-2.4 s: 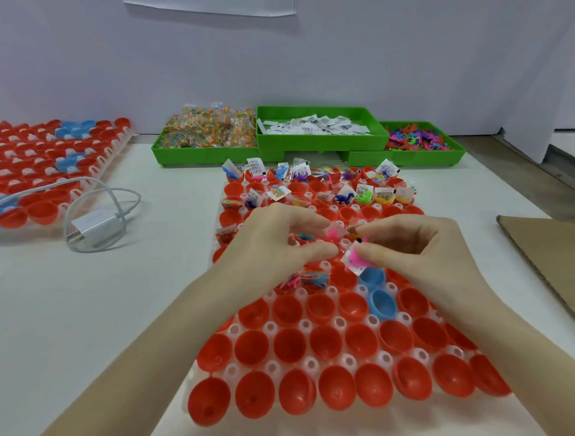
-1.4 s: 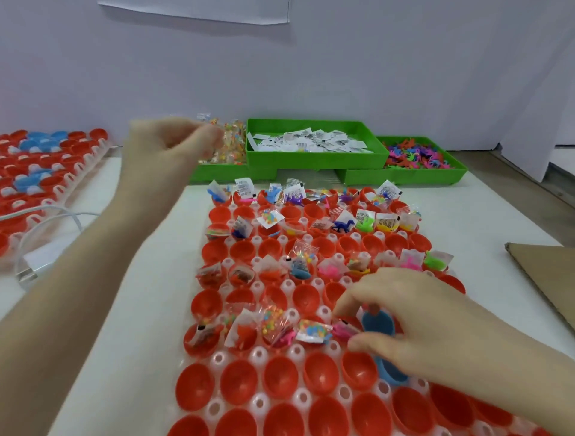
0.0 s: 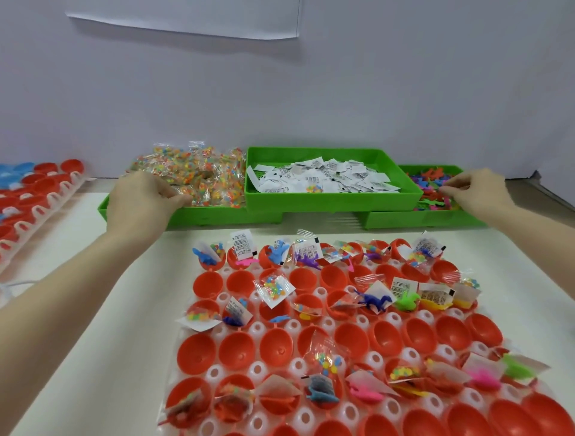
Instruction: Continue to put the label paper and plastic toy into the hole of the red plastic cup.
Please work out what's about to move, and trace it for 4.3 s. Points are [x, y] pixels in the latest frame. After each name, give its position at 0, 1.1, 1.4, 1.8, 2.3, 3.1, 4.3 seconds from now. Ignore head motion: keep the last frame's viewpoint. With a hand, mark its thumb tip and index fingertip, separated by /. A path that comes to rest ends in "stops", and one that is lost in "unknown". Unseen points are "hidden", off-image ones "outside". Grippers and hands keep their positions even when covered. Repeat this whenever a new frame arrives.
yellow plastic toy: hidden hidden [461, 204] hidden hidden [399, 153] [426, 209]
white label paper: hidden hidden hidden hidden hidden [375, 163] [363, 239]
clear candy packet: hidden hidden hidden hidden [181, 175] [216, 190] hidden
left hand: [191, 187]/[178, 191] [178, 181]/[171, 176] [166, 166]/[165, 169] [176, 166]/[176, 170] [180, 163]/[184, 153] [236, 179]/[232, 171] [352, 218]/[379, 233]
right hand: [437, 185]/[441, 183] [439, 195]/[455, 188] [444, 189]/[456, 190] [452, 211]/[474, 211] [463, 173]/[465, 165] [372, 152]/[376, 160] [363, 195]/[333, 209]

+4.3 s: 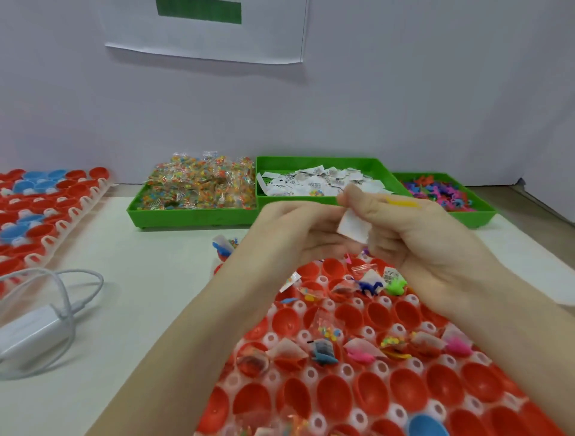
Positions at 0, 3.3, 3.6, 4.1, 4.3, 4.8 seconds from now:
yellow plastic toy: [402, 203] [424, 430] [424, 430] hidden hidden hidden
white label paper: [355, 226] [438, 435] [438, 435] hidden hidden hidden

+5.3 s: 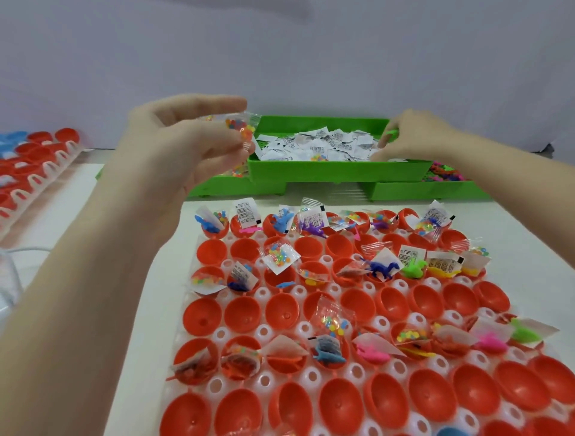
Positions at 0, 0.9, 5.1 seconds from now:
green plastic toy: [393, 136] [455, 85] hidden
clear candy packet: [239, 127] [304, 160] hidden
left hand: [232, 141]/[242, 112] [303, 162]/[315, 143] [205, 156]/[196, 162]
right hand: [369, 151]/[380, 149] [389, 91]/[392, 97] [417, 167]/[426, 164]

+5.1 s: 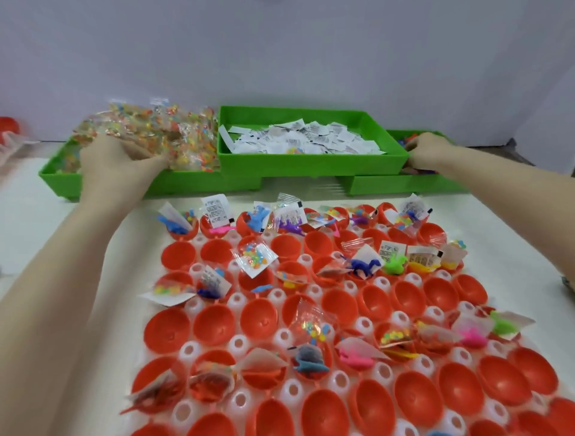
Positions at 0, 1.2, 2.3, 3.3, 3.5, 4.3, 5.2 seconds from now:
clear candy packet: hidden [163, 126] [171, 103] hidden hidden hidden hidden
left hand: [171, 149]/[161, 155] [151, 122]/[162, 107] [185, 91]/[176, 83] unknown
right hand: [394, 160]/[402, 157] [321, 123]/[323, 127] [324, 84]/[327, 95] outside unknown

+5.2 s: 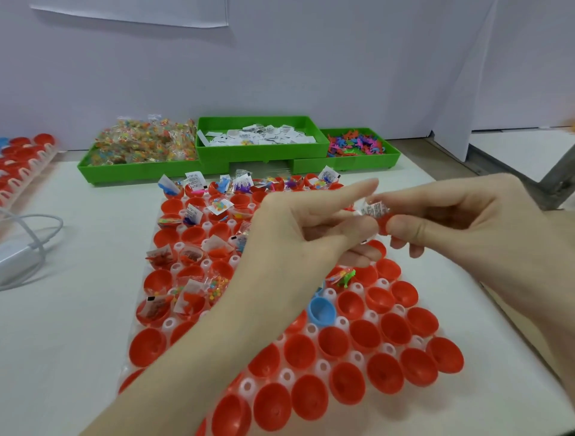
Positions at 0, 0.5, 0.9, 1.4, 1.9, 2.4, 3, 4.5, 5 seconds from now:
red spiky plastic toy: [384, 221] [385, 247] [369, 268] [363, 268] stops
white label paper: [373, 210] [386, 245] [368, 266] [362, 263] stops
white label paper: hidden hidden hidden hidden hidden hidden hidden [281, 126] [245, 118]
clear candy packet: hidden hidden hidden hidden hidden hidden [159, 138] [153, 126] [216, 145]
right hand: [395, 232]/[373, 201] [372, 249]/[370, 246] [355, 279]/[345, 257] [358, 287]/[340, 248] [343, 125]/[347, 127] [339, 145]/[349, 144] [347, 134]/[350, 129] [275, 126]/[281, 125] [249, 114]/[243, 114]

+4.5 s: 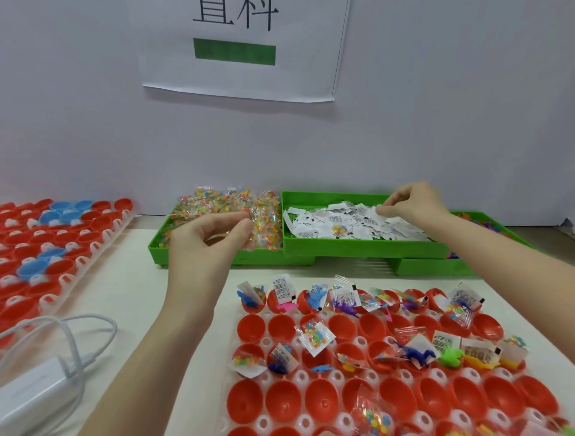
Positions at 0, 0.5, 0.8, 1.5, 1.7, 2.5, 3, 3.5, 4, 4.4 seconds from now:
orange-red plastic toy: hidden hidden [574, 349] hidden hidden hidden outside outside outside outside
white label paper: [385, 212] [387, 237] [463, 349] hidden hidden hidden outside outside outside outside
clear candy packet: [247, 225] [330, 262] hidden hidden hidden hidden hidden hidden hidden hidden
left hand: [252, 217]/[255, 209] [317, 249]/[350, 237] [514, 326]/[521, 346] unknown
right hand: [373, 210]/[383, 211] [393, 230]/[377, 225] [439, 324]/[436, 310] unknown

